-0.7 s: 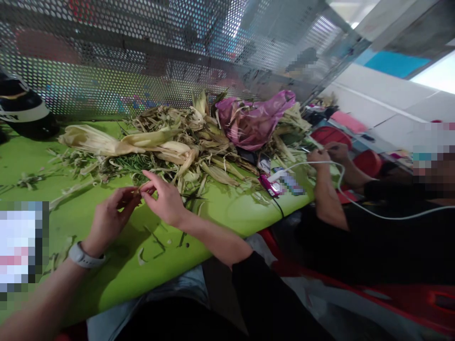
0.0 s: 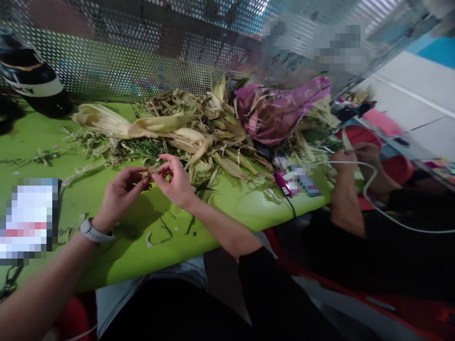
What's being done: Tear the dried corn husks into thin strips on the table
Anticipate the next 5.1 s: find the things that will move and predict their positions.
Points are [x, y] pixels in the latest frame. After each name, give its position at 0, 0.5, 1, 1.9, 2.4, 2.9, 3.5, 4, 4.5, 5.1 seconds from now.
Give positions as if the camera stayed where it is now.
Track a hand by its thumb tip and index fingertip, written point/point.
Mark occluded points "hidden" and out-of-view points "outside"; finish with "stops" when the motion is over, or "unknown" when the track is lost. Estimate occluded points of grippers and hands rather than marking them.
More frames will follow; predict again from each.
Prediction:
left hand: [150, 183]/[147, 173] [147, 182]/[141, 171] [150, 184]/[141, 171] [150, 185]/[139, 174] [147, 181]/[138, 173] [150, 183]/[141, 178] [157, 191]/[145, 182] [151, 183]/[142, 178] stops
right hand: [152, 175]/[158, 157] [148, 181]/[153, 172] [151, 182]/[155, 171] [152, 181]/[154, 171] [150, 181]/[153, 175] [151, 183]/[153, 185] [157, 189]/[158, 191] [152, 183]/[153, 180] [152, 182]/[150, 177] [156, 182]/[157, 185]

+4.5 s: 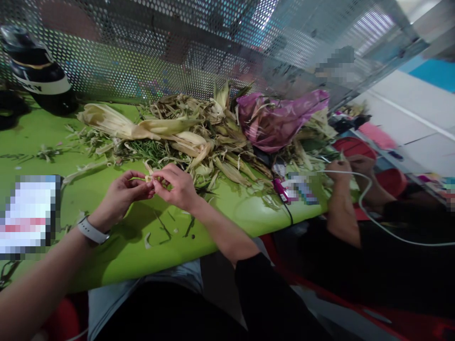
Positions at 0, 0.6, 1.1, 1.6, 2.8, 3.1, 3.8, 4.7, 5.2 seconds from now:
small knotted corn husk strip: [149, 179] [151, 180] [151, 183] [152, 184] [156, 181] [158, 182] [169, 195] [157, 184] [160, 189]
left hand: [154, 185]/[144, 179] [155, 185]/[145, 180] [157, 189]/[145, 183] [158, 189]/[145, 185] [154, 192]/[153, 178] [153, 191]/[158, 183] [157, 204]/[167, 198] [156, 190]/[161, 179] [159, 194]/[162, 189]
right hand: [155, 182]/[152, 177] [158, 182]/[158, 185] [155, 185]/[156, 185] [155, 184]/[154, 181] [158, 188]/[151, 179] [158, 189]/[152, 172] [158, 188]/[163, 188] [156, 172]/[160, 172] [157, 169]/[163, 171]

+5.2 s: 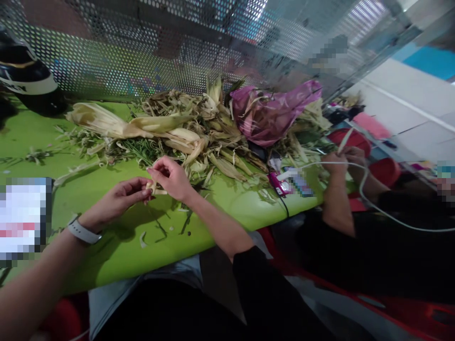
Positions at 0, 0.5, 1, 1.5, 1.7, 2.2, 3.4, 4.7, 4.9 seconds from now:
small knotted corn husk strip: [152, 188] [139, 177] [133, 172] [138, 170] [140, 171] [136, 170] [141, 179] [139, 179] [145, 175]
left hand: [151, 193]/[155, 187] [142, 181]/[141, 176] [137, 175]/[137, 173] [139, 175]/[144, 167] [139, 175]/[140, 169] [141, 175]/[137, 168] [151, 188]/[150, 184] [144, 185]/[141, 162] [149, 192]/[144, 165]
right hand: [149, 168]/[155, 169] [146, 175]/[155, 182] [152, 169]/[154, 175] [140, 185]/[141, 189] [145, 185]/[147, 190] [136, 189]/[142, 196] [146, 170]/[145, 174] [159, 162]/[157, 172] [153, 168]/[153, 173]

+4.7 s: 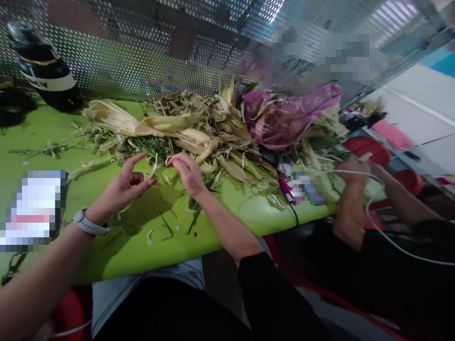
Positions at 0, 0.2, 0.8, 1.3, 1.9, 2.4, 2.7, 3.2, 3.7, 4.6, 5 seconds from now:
small knotted corn husk strip: [150, 176] [155, 173] [153, 175] [157, 185] [156, 184] [152, 178] [153, 178] [149, 168] [143, 168] [148, 173] [153, 181]
left hand: [155, 183]/[152, 160] [158, 190]/[155, 163] [157, 182]/[156, 175] [161, 189]/[158, 195] [162, 184]/[158, 192] [159, 180]/[159, 183] [161, 183]/[159, 188] [147, 170]/[154, 166] [145, 168]/[145, 169] [153, 174]/[149, 173] [163, 189]/[161, 189]
right hand: [170, 161]/[168, 170] [165, 167]/[164, 171] [156, 172]/[156, 174] [158, 172]/[160, 175] [159, 169]/[161, 173] [158, 168]/[168, 183] [161, 163]/[166, 179] [143, 186]/[147, 191] [147, 187]/[153, 192] [148, 186]/[153, 194] [153, 179]/[150, 173]

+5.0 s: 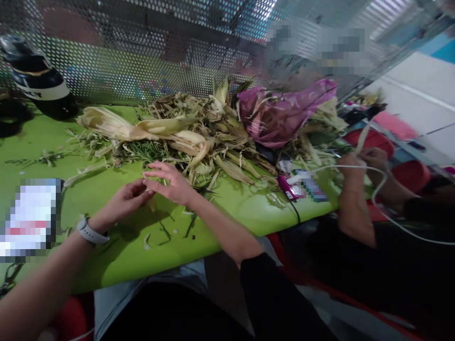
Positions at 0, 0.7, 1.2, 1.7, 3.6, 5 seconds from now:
small knotted corn husk strip: [148, 186] [147, 186] [152, 186] [145, 187] [142, 177] [153, 188]
left hand: [158, 194]/[157, 193] [153, 188]/[154, 191] [157, 187]/[155, 193] [157, 192]/[152, 197] [143, 177]/[144, 174] [153, 189]/[157, 191]
right hand: [148, 183]/[145, 177] [153, 171]/[154, 175] [149, 174]/[162, 189] [146, 182]/[142, 176] [138, 197]/[142, 200] [155, 172]/[162, 172]

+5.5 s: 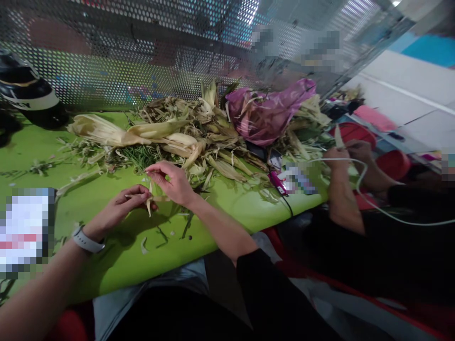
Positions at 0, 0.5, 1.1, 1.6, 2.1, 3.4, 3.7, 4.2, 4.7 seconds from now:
small knotted corn husk strip: [150, 196] [135, 185] [140, 180] [143, 181] [142, 178] [123, 174] [123, 175] [129, 175] [129, 175]
left hand: [147, 196]/[151, 196] [134, 180]/[138, 185] [138, 184]/[143, 190] [142, 188]/[148, 190] [137, 183]/[142, 185] [123, 174]/[125, 176] [126, 178]/[124, 174] [124, 181]/[119, 168] [122, 180]/[119, 167]
right hand: [148, 174]/[144, 174] [140, 195]/[134, 181] [145, 177]/[147, 178] [146, 174]/[151, 176] [159, 164]/[158, 164] unknown

